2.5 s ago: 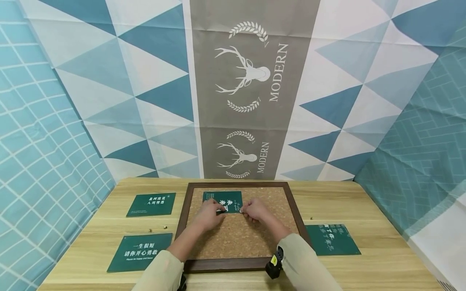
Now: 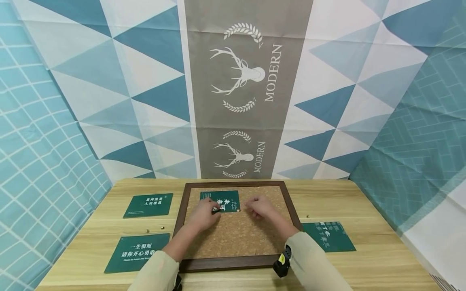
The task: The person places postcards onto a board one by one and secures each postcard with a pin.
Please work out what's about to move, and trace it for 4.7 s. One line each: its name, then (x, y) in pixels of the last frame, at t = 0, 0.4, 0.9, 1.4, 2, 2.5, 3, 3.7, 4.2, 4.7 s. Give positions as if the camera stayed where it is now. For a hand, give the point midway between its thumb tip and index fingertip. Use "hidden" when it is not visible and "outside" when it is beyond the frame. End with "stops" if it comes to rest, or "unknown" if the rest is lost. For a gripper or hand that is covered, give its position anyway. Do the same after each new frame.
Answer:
left hand: (215, 214) (209, 211) (198, 209) (188, 208) (177, 212) (173, 215) (173, 218) stops
right hand: (242, 207) (252, 203) (267, 200) (284, 199) (308, 203) (328, 212) (337, 223) (338, 235) (338, 232) (342, 219)

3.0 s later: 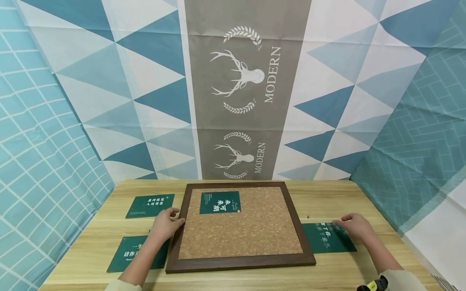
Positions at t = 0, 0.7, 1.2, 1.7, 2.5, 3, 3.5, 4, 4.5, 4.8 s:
green postcard with white and faded Chinese lettering: (328, 238) (328, 237) (328, 235) (329, 230) (323, 220) (312, 214) (304, 209) (293, 205) (285, 202) (281, 201)
right hand: (338, 224) (338, 236) (338, 233) (342, 219) (339, 208) (328, 202) (318, 198) (308, 194) (299, 191) (295, 191)

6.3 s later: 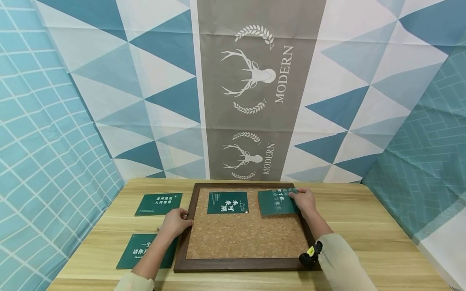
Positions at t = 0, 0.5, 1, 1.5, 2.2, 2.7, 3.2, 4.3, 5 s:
green postcard with white and faded Chinese lettering: (279, 202) (276, 202) (273, 201) stops
right hand: (292, 194) (288, 194) (286, 193) (281, 196) (280, 198) (280, 198) (280, 198) (284, 196) (299, 198)

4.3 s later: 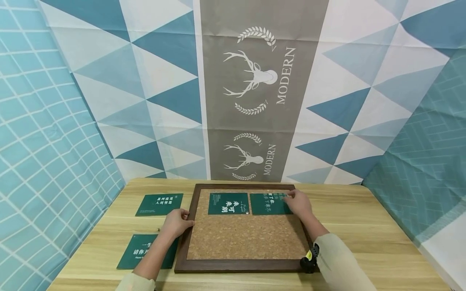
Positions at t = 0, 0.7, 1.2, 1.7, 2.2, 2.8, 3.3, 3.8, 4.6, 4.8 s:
left hand: (185, 220) (185, 220) (185, 220) (184, 220) (184, 220) (184, 220) (185, 220) (186, 218) (213, 210) (217, 209)
right hand: (284, 197) (300, 199) (310, 206) (319, 214) (321, 223) (319, 225) (319, 225) (322, 225) (317, 218) (314, 218)

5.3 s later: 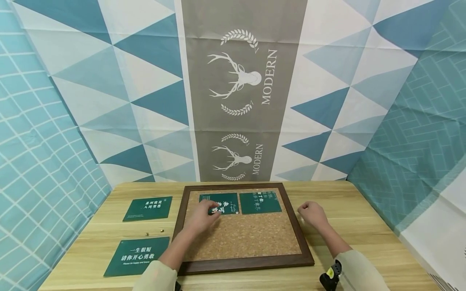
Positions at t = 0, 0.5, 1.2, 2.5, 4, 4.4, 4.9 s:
small gold push pin: (299, 210) (295, 209) (289, 208) (282, 207) (277, 208) stops
left hand: (215, 211) (224, 211) (231, 211) (240, 214) (247, 216) stops
right hand: (298, 212) (294, 211) (288, 210) (280, 209) (275, 211) stops

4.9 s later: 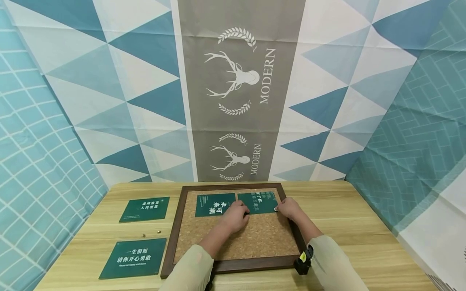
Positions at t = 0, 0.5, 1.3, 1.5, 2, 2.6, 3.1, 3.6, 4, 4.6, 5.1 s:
right hand: (274, 212) (276, 210) (275, 210) (275, 210) (275, 210) (276, 211) (276, 211) (275, 212) (275, 211) (281, 206) (284, 208)

